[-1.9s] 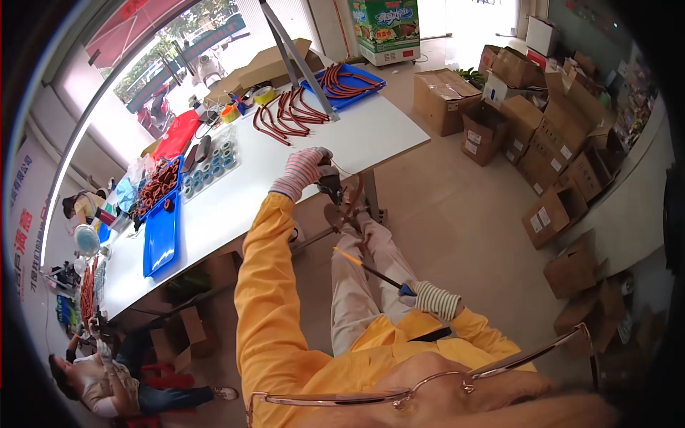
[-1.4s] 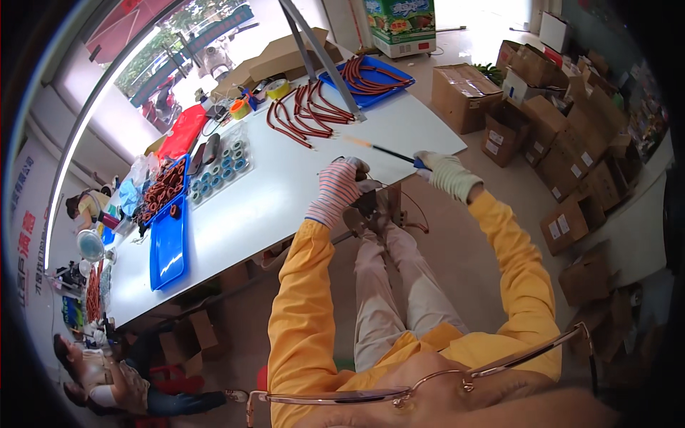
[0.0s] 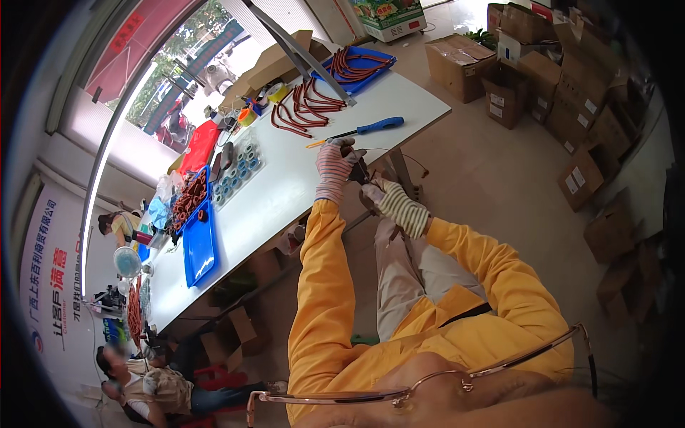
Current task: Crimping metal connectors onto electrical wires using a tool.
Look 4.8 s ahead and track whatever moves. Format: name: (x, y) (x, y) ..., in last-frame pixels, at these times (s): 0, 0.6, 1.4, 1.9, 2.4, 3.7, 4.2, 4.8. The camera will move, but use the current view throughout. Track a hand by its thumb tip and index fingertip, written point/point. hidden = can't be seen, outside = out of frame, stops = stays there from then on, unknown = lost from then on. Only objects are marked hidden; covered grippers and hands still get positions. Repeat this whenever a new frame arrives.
copper-wound ring coil: (346, 151) (346, 154) (345, 157) (347, 159) (345, 156) (319, 130) (322, 152) (340, 156)
thin wire with red sleeve: (383, 177) (420, 59) (375, 108) (395, 97) (395, 97) (321, 26) (357, 105) (387, 128)
left hand: (364, 150)/(353, 140) (363, 169)/(355, 146) (354, 158)/(350, 142) (354, 162)/(348, 143) (355, 161)/(351, 145) (324, 164)/(290, 122) (323, 155)/(316, 137) (343, 156)/(342, 142)
right hand: (362, 185)/(365, 192) (404, 76)/(394, 90) (385, 91)/(378, 97) (371, 176)/(353, 188) (367, 187)/(382, 186) (307, 83)/(297, 105) (388, 162)/(392, 140) (381, 130)/(373, 123)

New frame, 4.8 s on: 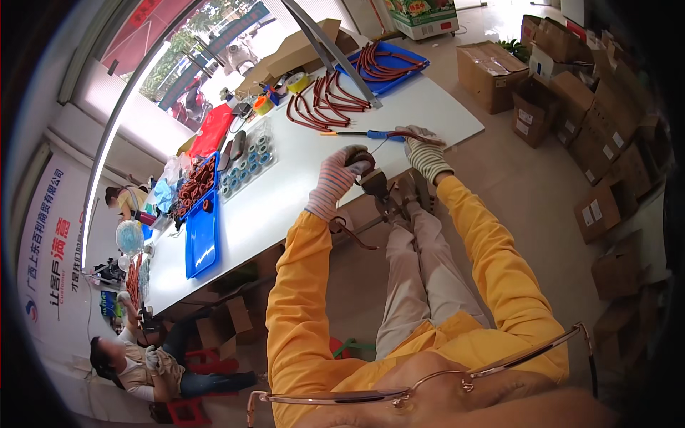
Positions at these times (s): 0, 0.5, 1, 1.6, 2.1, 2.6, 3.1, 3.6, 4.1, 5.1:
blue-handled hook tool with orange tip: (366, 134) (366, 134) (366, 134) (366, 134) (366, 134) (366, 134) (366, 134) (366, 134) (368, 137) (413, 239)
left hand: (365, 165)/(365, 149) (371, 159)/(371, 143) (368, 167)/(365, 149) (373, 159)/(372, 147) (374, 162)/(373, 152) (377, 155)/(374, 139) (397, 158)/(409, 171) (423, 142)/(426, 150) (430, 143)/(431, 151) (379, 126)/(382, 131)
right hand: (409, 138)/(401, 129) (401, 201)/(404, 191) (398, 194)/(403, 189) (361, 203)/(359, 188) (375, 197)/(380, 170) (380, 195)/(390, 158) (389, 200)/(401, 189) (403, 185)/(411, 175) (378, 142)/(390, 135) (442, 244)/(426, 246)

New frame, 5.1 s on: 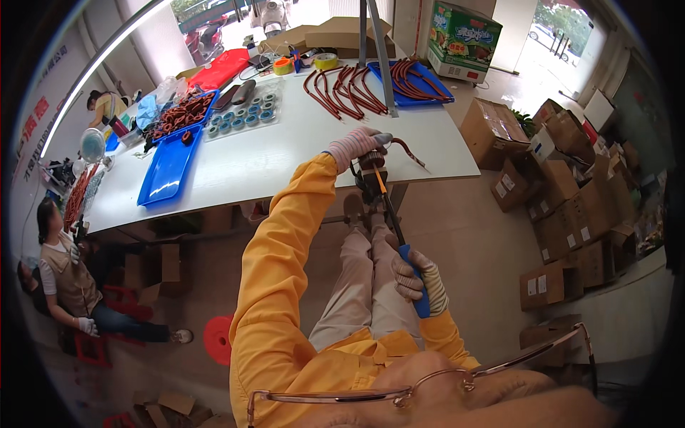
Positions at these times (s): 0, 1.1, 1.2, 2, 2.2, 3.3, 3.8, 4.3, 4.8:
blue-handled hook tool with orange tip: (400, 239) (400, 256) (390, 283) (438, 349) (433, 306) (404, 284) (414, 278) (397, 204) (429, 335)
thin wire with red sleeve: (404, 147) hidden hidden (449, 246) (366, 188) (370, 133) (417, 172) (408, 95) (417, 251)
left hand: (390, 131)/(387, 138) (362, 191)/(355, 168) (351, 188)/(341, 165) (380, 206)/(395, 188) (344, 173)/(347, 151) (338, 156)/(330, 142) (365, 179)/(370, 168) (380, 129)/(386, 130) (386, 197)/(395, 177)
right hand: (414, 255)/(397, 253) (410, 263)/(396, 259) (403, 286)/(387, 281) (435, 369)/(428, 350) (428, 319)/(423, 307) (408, 307)/(413, 316) (404, 303)/(406, 297) (407, 230)/(404, 233) (427, 353)/(424, 357)

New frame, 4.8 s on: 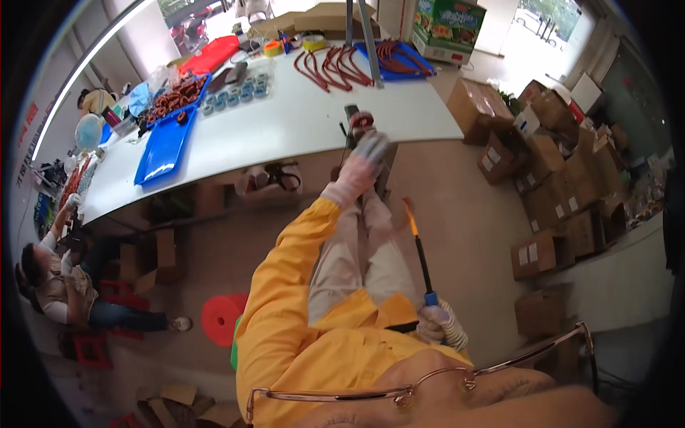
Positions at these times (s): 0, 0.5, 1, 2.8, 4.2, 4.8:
blue-handled hook tool with orange tip: (426, 278) (403, 214) (389, 184) (415, 266) (442, 263) (383, 172)
thin wire with red sleeve: (408, 205) (296, 74) (383, 96) (395, 177) (400, 194) (390, 96)
left hand: (376, 158)/(384, 138) (328, 97)/(331, 83) (368, 103)/(375, 104) (371, 166)/(384, 152) (386, 170)/(402, 155) (370, 107)/(376, 105)
right hand: (425, 301)/(423, 306) (399, 234)/(401, 233) (392, 199)/(391, 204) (413, 297)/(409, 298) (425, 283)/(431, 283) (385, 191)/(384, 195)

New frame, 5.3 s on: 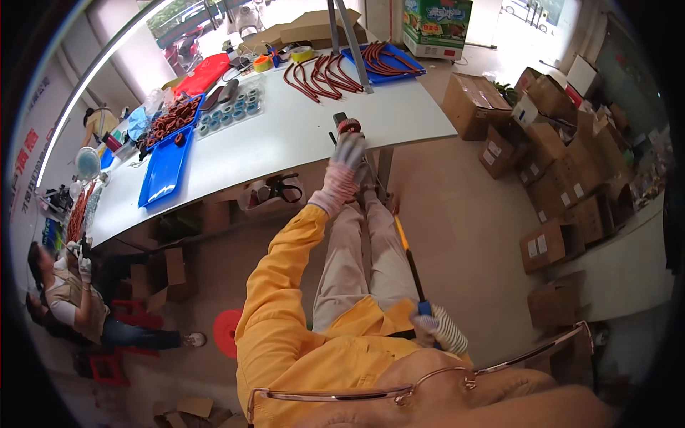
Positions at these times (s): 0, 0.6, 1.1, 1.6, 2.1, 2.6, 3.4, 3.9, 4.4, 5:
blue-handled hook tool with orange tip: (417, 284) (374, 199) (401, 244) (399, 230) (368, 196) (412, 286) (369, 198) (407, 273) (372, 188) (434, 258)
thin wire with red sleeve: (395, 203) (385, 180) (375, 157) (373, 62) (385, 127) (394, 199) (389, 215) (385, 225) (368, 69) hidden
left hand: (353, 158)/(352, 137) (353, 107)/(359, 100) (339, 143)/(331, 126) (359, 105)/(365, 92) (345, 116)/(348, 109) (354, 169)/(371, 156) (328, 121)/(328, 116) (349, 155)/(370, 147) (353, 113)/(359, 103) (350, 117)/(347, 107)
right hand: (413, 321)/(413, 319) (375, 222)/(370, 223) (404, 272)/(404, 277) (400, 257)/(395, 255) (366, 205)/(362, 214) (413, 313)/(418, 316) (371, 213)/(382, 222) (409, 301)/(408, 300) (369, 203)/(368, 210) (439, 274)/(426, 271)

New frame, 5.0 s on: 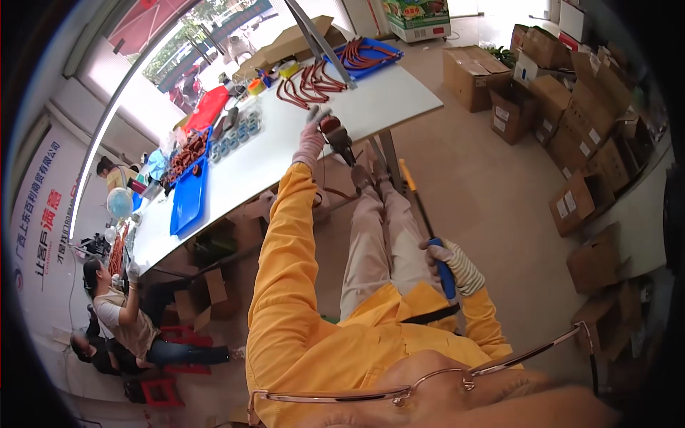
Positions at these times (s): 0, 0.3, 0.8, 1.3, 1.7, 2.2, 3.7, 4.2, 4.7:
blue-handled hook tool with orange tip: (429, 229) (362, 185) (332, 180) (410, 268) (372, 207) (341, 176) (389, 235) (445, 259) (358, 194)
thin wire with red sleeve: hidden hidden hidden (381, 193) (317, 44) hidden hidden (375, 128) (348, 72)
left hand: (323, 113)/(319, 104) (307, 128)/(313, 120) (312, 126)/(316, 116) (331, 153)/(343, 135) (305, 91)/(312, 79) (319, 115)/(321, 110) (306, 128)/(303, 112) (346, 120)/(353, 116) (327, 83)/(330, 77)
right hand: (436, 244)/(426, 245) (371, 195)/(363, 202) (338, 188)/(337, 196) (415, 296)/(420, 303) (376, 233)/(381, 237) (347, 182)/(350, 193) (401, 260)/(403, 267) (445, 287)/(446, 289) (363, 216)/(369, 224)

